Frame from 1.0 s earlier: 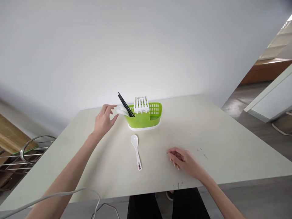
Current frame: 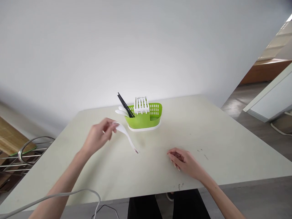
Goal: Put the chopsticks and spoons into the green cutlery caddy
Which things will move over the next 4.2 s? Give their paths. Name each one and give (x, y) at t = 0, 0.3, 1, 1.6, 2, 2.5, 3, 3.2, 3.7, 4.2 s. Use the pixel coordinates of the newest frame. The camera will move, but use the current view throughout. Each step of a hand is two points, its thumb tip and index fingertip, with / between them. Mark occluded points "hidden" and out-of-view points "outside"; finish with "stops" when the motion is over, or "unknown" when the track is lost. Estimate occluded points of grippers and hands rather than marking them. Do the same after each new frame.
white spoon with patterned handle: (126, 135) (108, 105) (129, 114) (132, 115) stops
left hand: (118, 125)/(116, 126) (96, 107)/(97, 106) (123, 115)/(124, 116) (124, 125)/(120, 125) (117, 134)/(111, 138) (122, 143)/(119, 144) (125, 145)/(123, 148) stops
right hand: (170, 154)/(167, 157) (170, 154)/(168, 158) (171, 154)/(168, 157) (171, 154)/(169, 157) (172, 154)/(170, 158) (172, 154)/(169, 157) (173, 155)/(170, 158) (172, 154)/(170, 157) (153, 130)/(155, 120) (147, 123)/(154, 124)

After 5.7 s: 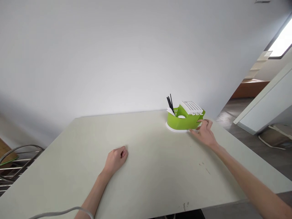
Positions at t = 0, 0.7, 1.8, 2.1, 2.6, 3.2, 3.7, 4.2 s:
green cutlery caddy: (185, 119) (184, 118) (184, 118) (184, 118) (184, 118) (184, 118) (185, 119) (179, 122)
right hand: (190, 130)/(197, 123) (183, 140)/(185, 146) (182, 141)/(184, 147) (182, 141)/(185, 147) (182, 141)/(185, 147) (189, 136)/(194, 128) (189, 129)/(192, 126) (184, 132)/(188, 132)

